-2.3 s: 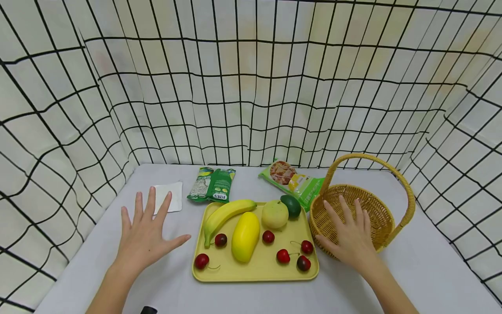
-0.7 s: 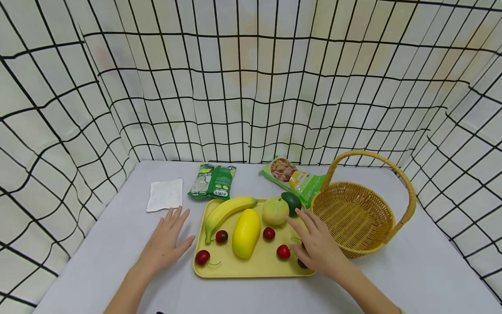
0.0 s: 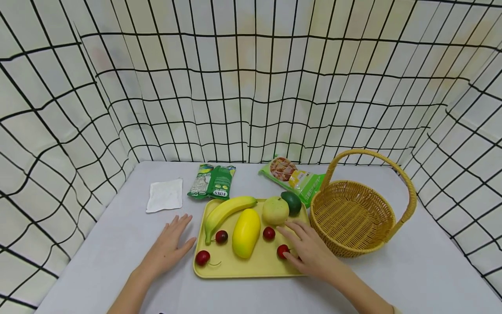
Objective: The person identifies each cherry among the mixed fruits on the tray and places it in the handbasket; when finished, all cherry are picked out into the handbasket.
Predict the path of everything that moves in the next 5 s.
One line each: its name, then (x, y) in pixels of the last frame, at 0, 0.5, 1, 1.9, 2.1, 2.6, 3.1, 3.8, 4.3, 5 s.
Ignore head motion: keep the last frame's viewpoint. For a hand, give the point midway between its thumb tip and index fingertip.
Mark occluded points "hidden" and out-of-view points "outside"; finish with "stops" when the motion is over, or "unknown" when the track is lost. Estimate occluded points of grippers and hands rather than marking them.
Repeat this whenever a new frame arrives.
bright red cherry: (283, 252) (283, 252) (283, 252) (283, 253) (283, 253) (283, 253) (285, 251) (292, 244) (303, 230) (321, 216)
left hand: (186, 227) (190, 229) (193, 233) stops
right hand: (271, 239) (268, 245) (268, 249) (268, 252) (268, 251) (268, 251) (270, 249) (277, 243) (288, 229) (305, 215)

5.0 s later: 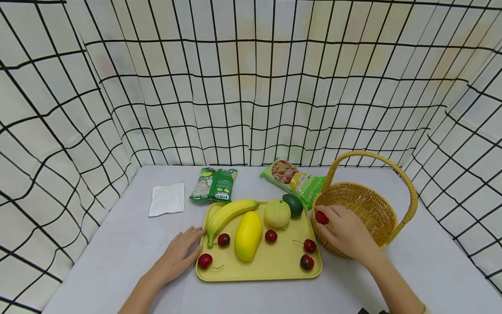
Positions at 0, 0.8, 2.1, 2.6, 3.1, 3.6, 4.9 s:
bright red cherry: (322, 217) (330, 215) (333, 223) stops
right hand: (307, 216) (315, 214) (317, 222) (317, 222) (315, 218) (305, 213) (275, 232)

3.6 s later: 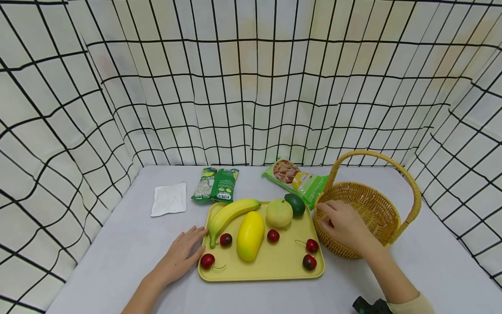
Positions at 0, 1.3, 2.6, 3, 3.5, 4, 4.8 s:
red cherry: (273, 235) (273, 235) (274, 240) (277, 244) (277, 245) (280, 240) (290, 231)
right hand: (307, 213) (277, 232) (264, 243) (263, 245) (263, 245) (267, 241) (278, 232)

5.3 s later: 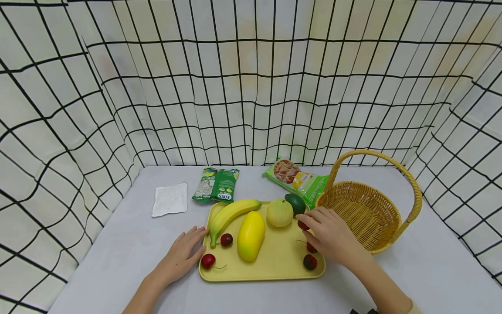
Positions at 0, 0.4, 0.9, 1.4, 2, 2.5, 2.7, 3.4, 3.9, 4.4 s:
red cherry: (304, 224) (315, 216) (324, 212) (328, 211) (328, 214) (329, 217) stops
right hand: (290, 225) (302, 217) (310, 212) (315, 211) (314, 213) (315, 216) (314, 216) (313, 213) (311, 211) (305, 215)

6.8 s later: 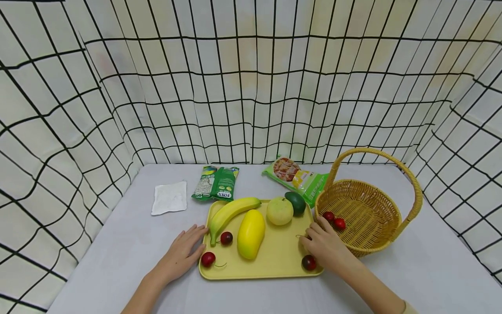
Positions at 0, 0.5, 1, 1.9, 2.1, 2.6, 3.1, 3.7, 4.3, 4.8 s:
red cherry with stem: hidden hidden hidden (309, 234) (312, 230) (320, 225) (328, 219) (342, 215) stops
right hand: (298, 241) (297, 241) (291, 238) (294, 230) (296, 227) (306, 222) (314, 217) (326, 214) stops

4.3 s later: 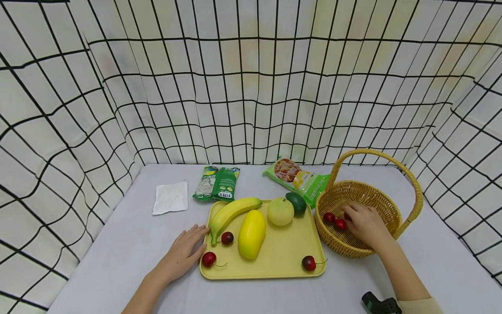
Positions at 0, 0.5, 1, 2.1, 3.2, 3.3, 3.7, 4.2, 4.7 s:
right hand: (333, 215) (329, 216) (326, 216) (326, 212) (297, 243) (295, 246) (294, 260) (296, 266) (295, 267)

